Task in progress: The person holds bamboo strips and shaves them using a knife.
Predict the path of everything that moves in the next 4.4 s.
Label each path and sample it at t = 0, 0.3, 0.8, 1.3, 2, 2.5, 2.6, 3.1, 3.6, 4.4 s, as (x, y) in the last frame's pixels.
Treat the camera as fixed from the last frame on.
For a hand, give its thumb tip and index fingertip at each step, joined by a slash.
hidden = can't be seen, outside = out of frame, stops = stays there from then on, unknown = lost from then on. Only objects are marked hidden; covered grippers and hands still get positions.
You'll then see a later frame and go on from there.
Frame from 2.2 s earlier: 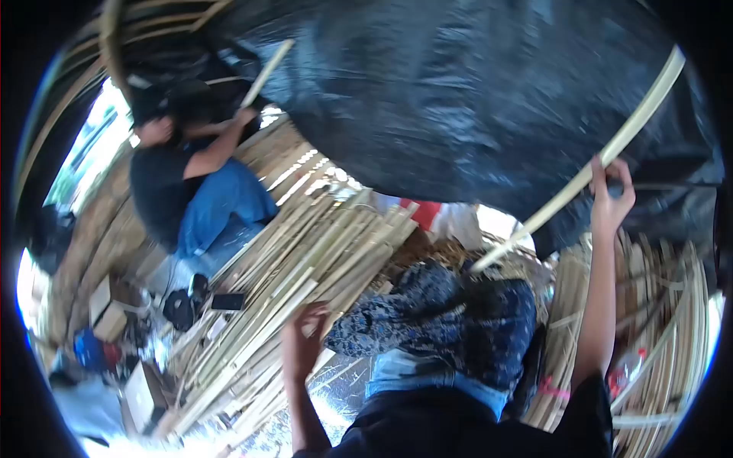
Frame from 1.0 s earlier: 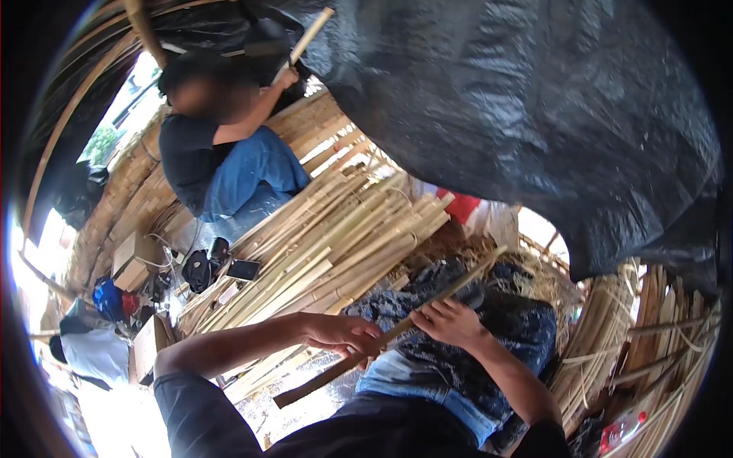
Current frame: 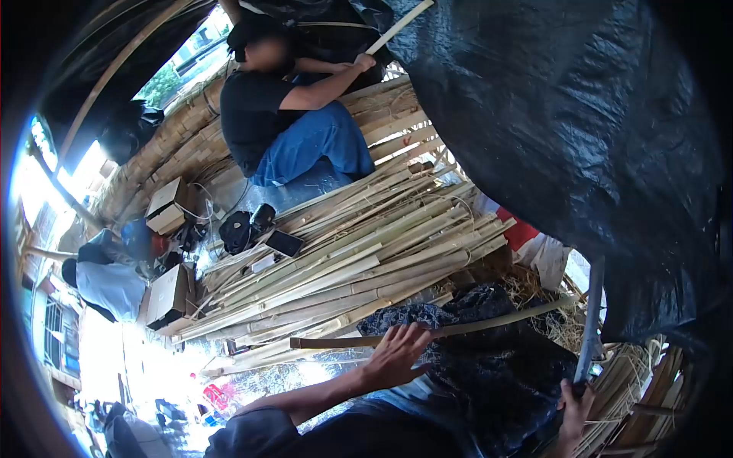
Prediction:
bamboo strip: (441, 332) (429, 338) (465, 333) (466, 333) (480, 341) (475, 344) (474, 344) (442, 349) (443, 347) (494, 345)
machete with dark handle: (590, 332) (560, 322) (554, 337) (536, 319) (577, 325) (519, 328) (508, 330) (504, 330) (508, 337) (495, 344)
left hand: (427, 365)/(435, 333) (441, 386)/(453, 366) (440, 387)/(435, 385) (433, 358)/(426, 340) (442, 359)/(431, 360) (438, 364)/(423, 362) (436, 364)/(425, 360) (423, 355)/(415, 347) (431, 340)/(426, 325) (429, 347)/(426, 331)
right hand: (566, 380)/(571, 383) (544, 373)/(550, 379) (535, 383)/(538, 395) (529, 373)/(539, 376) (550, 371)/(547, 374) (507, 384)/(513, 383) (500, 382)/(508, 380) (494, 381)/(502, 377) (494, 383)/(498, 382) (486, 390)/(497, 389)

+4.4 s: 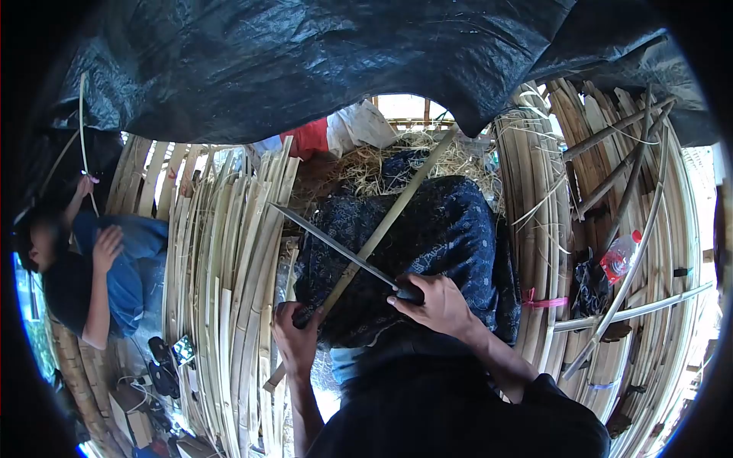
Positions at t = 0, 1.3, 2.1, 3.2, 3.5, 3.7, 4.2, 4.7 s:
bamboo strip: (366, 251) (375, 222) (378, 237) (313, 235) (330, 242) (345, 247) (354, 213) (362, 232)
machete with dark handle: (355, 259) (336, 237) (385, 195) (313, 270) (319, 282) (331, 307) (330, 256) (323, 280)
left hand: (319, 313)/(303, 305) (332, 316)/(317, 299) (328, 308)/(327, 299) (298, 298)/(298, 304) (310, 320)/(304, 322) (316, 337)/(309, 338) (339, 296)/(331, 291) (351, 297)/(342, 293)
right hand: (393, 300)/(404, 287) (395, 266)/(402, 248) (423, 280)/(406, 254) (357, 283)/(364, 263) (364, 297)/(370, 279) (379, 319)/(386, 299) (381, 288)/(392, 267) (392, 291)/(390, 273)

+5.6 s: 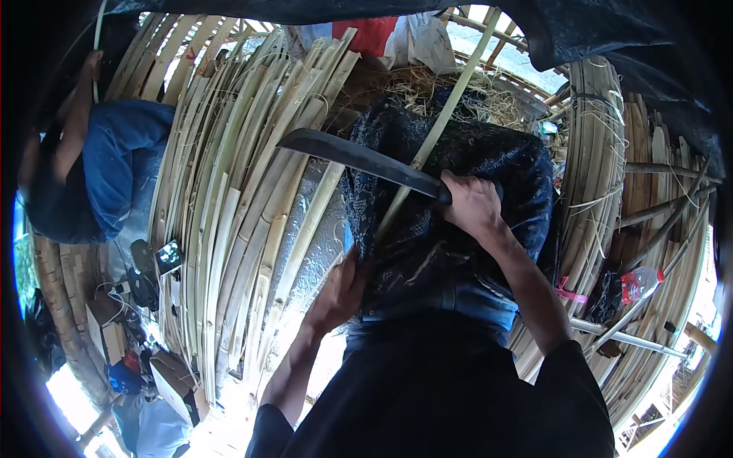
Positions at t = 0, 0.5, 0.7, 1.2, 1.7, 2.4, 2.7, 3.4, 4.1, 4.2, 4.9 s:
bamboo strip: (419, 160) (415, 155) (425, 170) (423, 178) (413, 181) (410, 177) (410, 169) (422, 146) stops
machete with dark handle: (372, 163) (374, 155) (368, 184) (357, 229) (355, 218) (356, 223) (358, 217) (387, 152) (386, 148) (385, 147) (381, 160)
left hand: (368, 267)/(361, 246) (348, 286)/(355, 266) (373, 277)/(365, 266) (386, 282)/(365, 268) (371, 272)/(355, 274) (371, 275)/(357, 266) (368, 282)/(362, 263) (374, 257)/(360, 245) stops
right hand: (441, 203)/(445, 177) (436, 195)/(442, 174) (441, 216)/(439, 205) (437, 238)/(434, 230) (429, 245)/(429, 220) (427, 242)/(433, 228) (425, 242)/(432, 226) (451, 190)/(455, 172) (439, 194)/(446, 182) (433, 196)/(446, 189) (453, 177)/(459, 168)

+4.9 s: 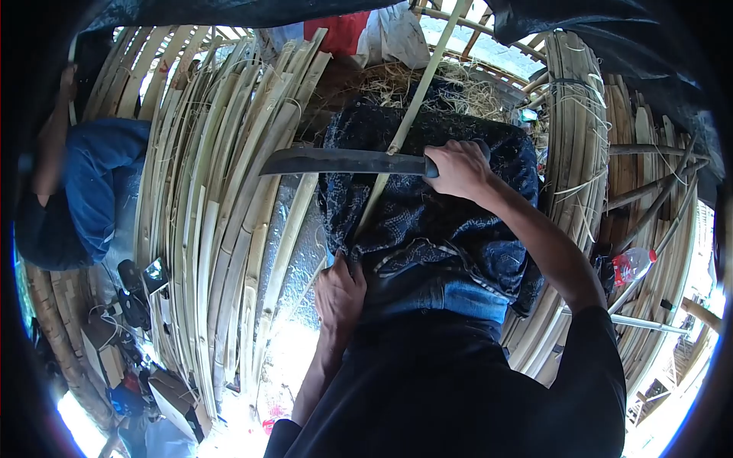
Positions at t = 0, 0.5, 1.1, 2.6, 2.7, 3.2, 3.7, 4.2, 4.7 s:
bamboo strip: (396, 143) (389, 135) (393, 147) (399, 151) (394, 161) (398, 153) (391, 147) (388, 158) (389, 151)
machete with dark handle: (357, 161) (352, 157) (436, 29) (449, 77) (391, 134) (441, 93) (446, 79) (396, 134) (413, 94)
right hand: (432, 173)/(437, 164) (429, 154)/(417, 131) (466, 102)/(482, 106) (469, 144)/(452, 169) (433, 168)/(435, 196) (465, 138)/(447, 162) (474, 128)/(454, 152) (432, 168)/(432, 196) (455, 139)/(436, 171)

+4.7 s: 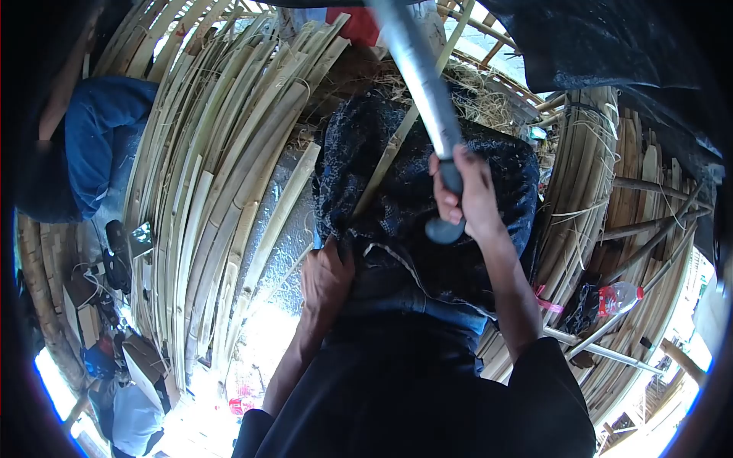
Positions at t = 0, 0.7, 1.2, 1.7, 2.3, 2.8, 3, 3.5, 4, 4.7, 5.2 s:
machete with dark handle: (426, 92) (468, 81) (424, 96) (411, 117) (413, 118) (407, 123) (500, 83) (401, 131) (418, 101) (386, 115) (351, 139)
right hand: (461, 144)/(436, 173) (489, 139)/(462, 162) (467, 146)/(448, 180) (448, 157)/(439, 186) (451, 163)/(440, 193) (446, 165)/(437, 195) (502, 139)/(473, 157) (439, 173)/(431, 203) (449, 149)/(432, 179) (413, 144)/(407, 175) (393, 171)/(386, 204)

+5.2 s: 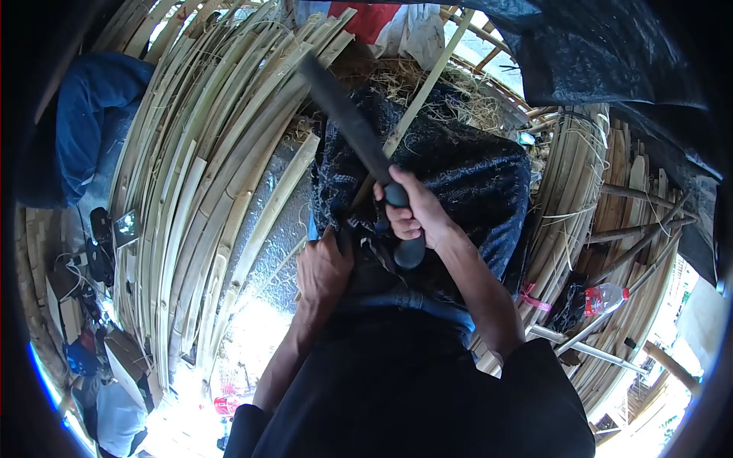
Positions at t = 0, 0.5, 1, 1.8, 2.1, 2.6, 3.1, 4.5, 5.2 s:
bamboo strip: (392, 142) (395, 133) (390, 133) (384, 147) (352, 184) (443, 143) (435, 130) (469, 107) (473, 92)
machete with dark handle: (355, 132) (404, 112) (440, 99) (439, 84) (430, 90) (394, 132) (360, 188) (423, 165) (436, 141)
left hand: (346, 235)/(332, 231) (346, 236)/(332, 235) (325, 244)/(334, 225) (333, 263)/(295, 240) (323, 255)/(248, 192) (359, 255)/(346, 223) (367, 243)/(369, 247) (351, 262)/(337, 276) (355, 266)/(345, 278)
right hand: (396, 165)/(387, 198) (432, 159)/(423, 177) (438, 158)/(433, 163) (414, 117)/(427, 127) (399, 150)/(414, 157) (377, 235)/(381, 228) (415, 244)/(435, 216) (499, 217)/(512, 209) (507, 204)/(521, 193)

